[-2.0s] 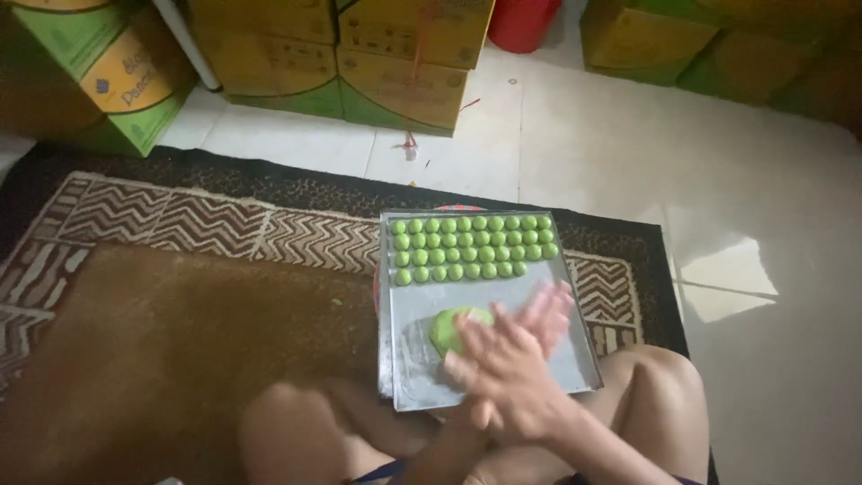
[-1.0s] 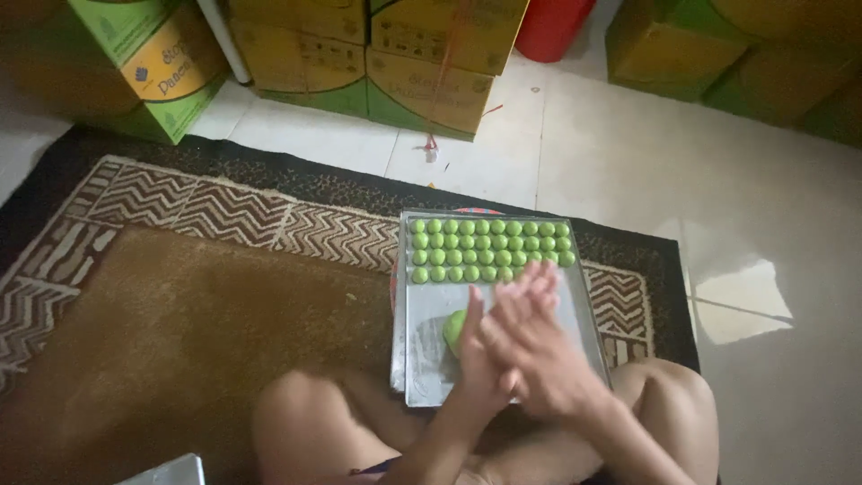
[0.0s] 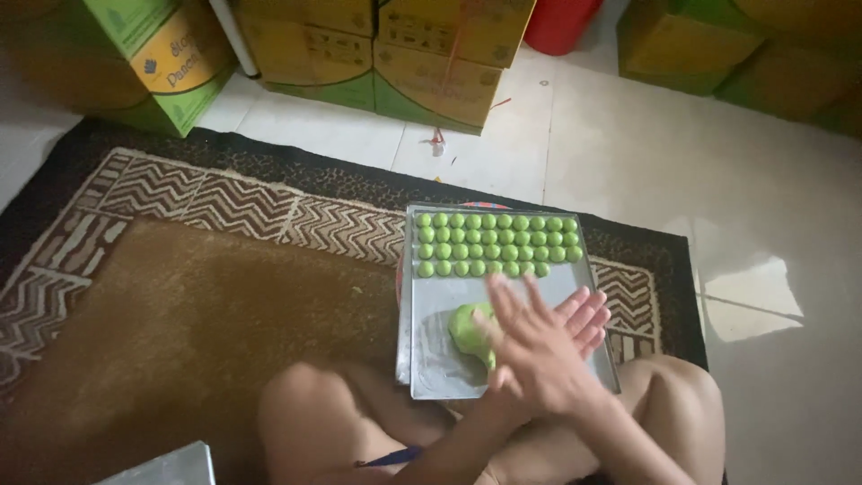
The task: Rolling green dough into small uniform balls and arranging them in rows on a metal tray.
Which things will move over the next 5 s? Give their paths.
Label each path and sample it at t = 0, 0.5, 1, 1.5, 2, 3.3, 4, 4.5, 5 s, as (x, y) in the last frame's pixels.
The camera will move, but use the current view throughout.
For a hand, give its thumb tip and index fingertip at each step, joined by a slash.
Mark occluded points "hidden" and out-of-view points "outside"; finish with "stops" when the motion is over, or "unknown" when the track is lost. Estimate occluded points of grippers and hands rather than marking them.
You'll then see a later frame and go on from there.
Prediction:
left hand: (524, 340)/(541, 287) (513, 336)/(561, 283) (486, 314)/(534, 279) (482, 294)/(537, 268) (497, 292)/(560, 272) (524, 307)/(547, 270) (478, 285)/(541, 253) (493, 302)/(547, 267) (471, 293)/(529, 262)
right hand: (492, 367)/(469, 316) (517, 344)/(498, 289) (528, 352)/(500, 295) (485, 401)/(462, 351) (516, 341)/(498, 286) (519, 352)/(503, 294) (515, 337)/(505, 287) (494, 359)/(468, 310) (491, 371)/(468, 323)

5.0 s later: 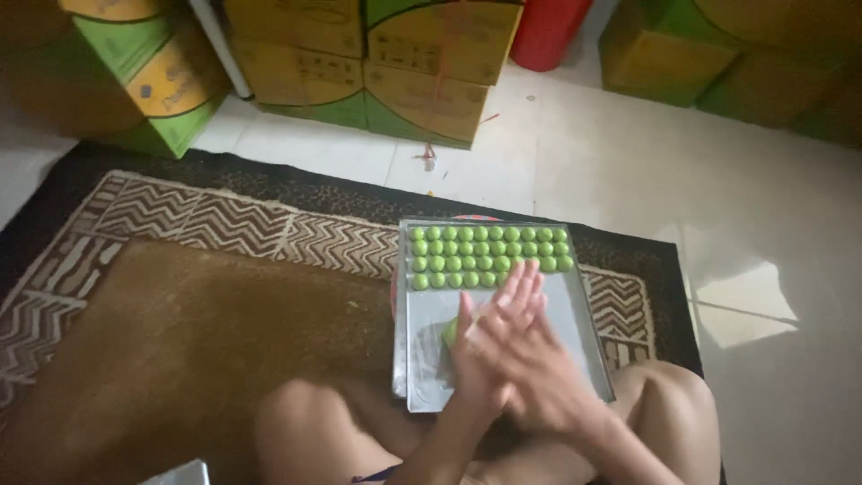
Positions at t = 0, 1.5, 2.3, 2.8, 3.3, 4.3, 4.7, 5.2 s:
small green dough ball: hidden (502, 353) (547, 318) (557, 272) (556, 271) (555, 272) (549, 275) (549, 275)
left hand: (465, 300)/(522, 268) (464, 294)/(509, 259) (458, 287)/(495, 259) (452, 276)/(494, 260) (447, 273)/(488, 261) (434, 270)/(472, 258) (390, 265)/(423, 251) (388, 264)/(427, 253)
right hand: (488, 376)/(463, 329) (511, 373)/(518, 333) (552, 337)/(561, 297) (560, 278)/(567, 262) (553, 283)/(572, 256) (566, 275)/(574, 251) (546, 337)/(555, 337) (483, 376)/(508, 371)

